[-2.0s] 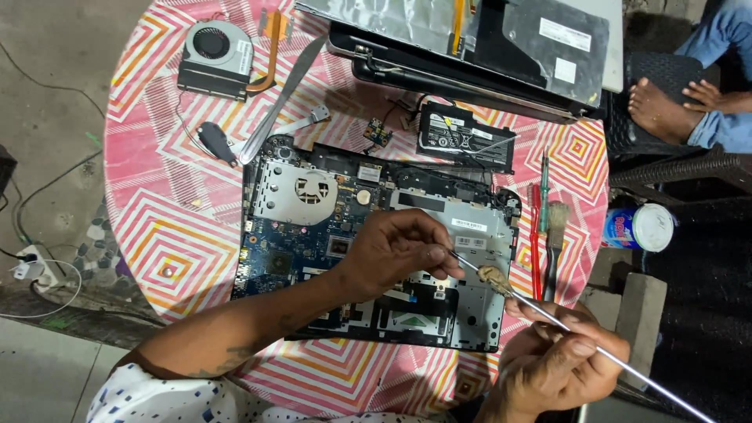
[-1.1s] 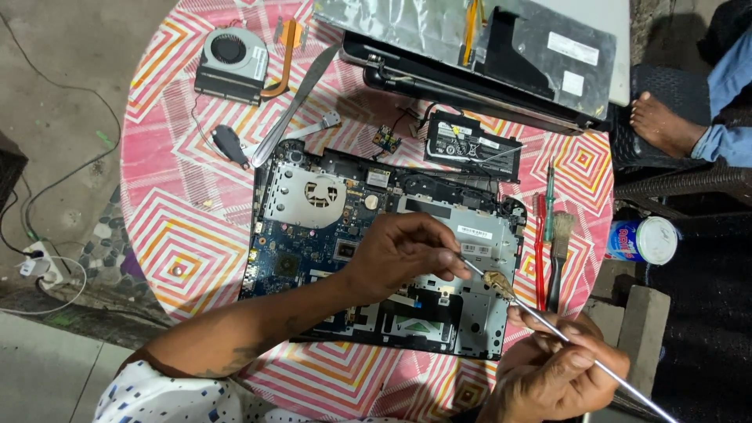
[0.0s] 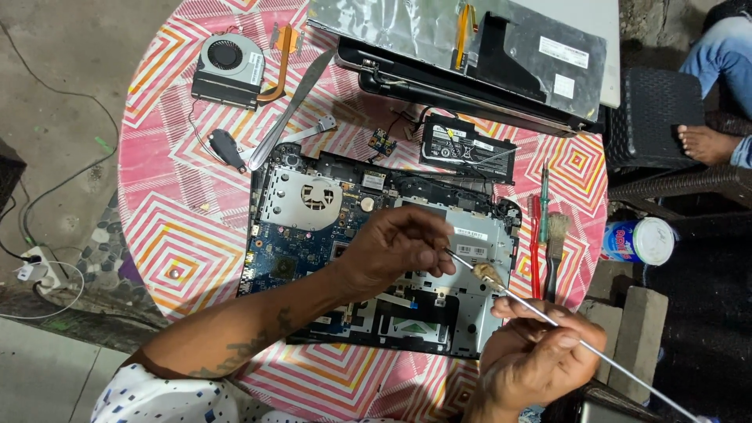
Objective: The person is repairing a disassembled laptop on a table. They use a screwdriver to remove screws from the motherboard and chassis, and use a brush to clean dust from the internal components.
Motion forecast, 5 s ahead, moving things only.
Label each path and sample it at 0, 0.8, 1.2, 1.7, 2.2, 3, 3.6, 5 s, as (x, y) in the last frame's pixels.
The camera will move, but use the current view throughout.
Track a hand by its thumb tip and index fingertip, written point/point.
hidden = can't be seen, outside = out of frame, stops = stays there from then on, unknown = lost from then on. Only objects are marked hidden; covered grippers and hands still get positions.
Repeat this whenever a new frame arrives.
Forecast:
long blue-handled screwdriver: (599, 355) (563, 208) (514, 132) (499, 121) (481, 105) (478, 89) (480, 87) (482, 104)
left hand: (432, 258)/(449, 233) (433, 279)/(444, 223) (428, 288)/(435, 231) (427, 290)/(428, 235) (425, 291)/(431, 234) (422, 291)/(427, 235) (418, 293)/(428, 235) (414, 300)/(433, 232)
right hand: (573, 337)/(557, 321) (531, 204)/(525, 201) (440, 146)/(441, 154) (421, 140)/(422, 147) (396, 136)/(393, 142) (387, 138)/(393, 133) (398, 135)/(399, 145) (419, 108)/(419, 89)

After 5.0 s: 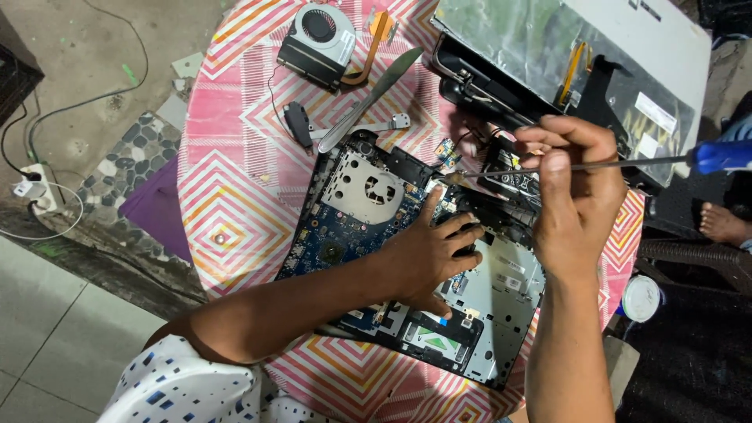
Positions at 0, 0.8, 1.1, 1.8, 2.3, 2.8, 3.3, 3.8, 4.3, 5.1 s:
long blue-handled screwdriver: (623, 163) (611, 153) (596, 147) (597, 161) (608, 247) (581, 344) (570, 344) (568, 343) (571, 345) (568, 337)
left hand: (448, 319)/(480, 256) (444, 319)/(482, 255) (444, 317)/(482, 256) (455, 320)/(480, 256) (454, 313)/(478, 256) (480, 314)/(497, 276) (437, 191)/(447, 176) (439, 173)/(446, 173) (429, 177)/(447, 180) (440, 185)/(471, 182)
right hand: (554, 149)/(548, 127) (723, 174)/(677, 64) (687, 152)/(622, 116) (679, 145)/(647, 142) (558, 213)/(529, 213) (567, 328)/(567, 318) (548, 324)/(545, 317) (546, 322)/(544, 316) (548, 322)/(544, 317) (553, 321)/(550, 314)

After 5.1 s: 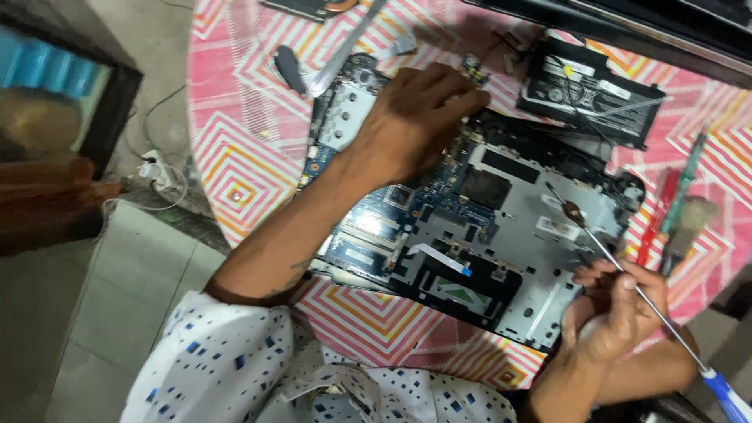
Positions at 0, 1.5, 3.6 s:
long blue-handled screwdriver: (646, 298) (602, 315) (548, 244)
left hand: (456, 114)/(485, 103) (468, 133)/(475, 112) (377, 70)/(364, 59)
right hand: (623, 277)/(624, 269) (592, 279)/(597, 256) (559, 270)/(563, 249)

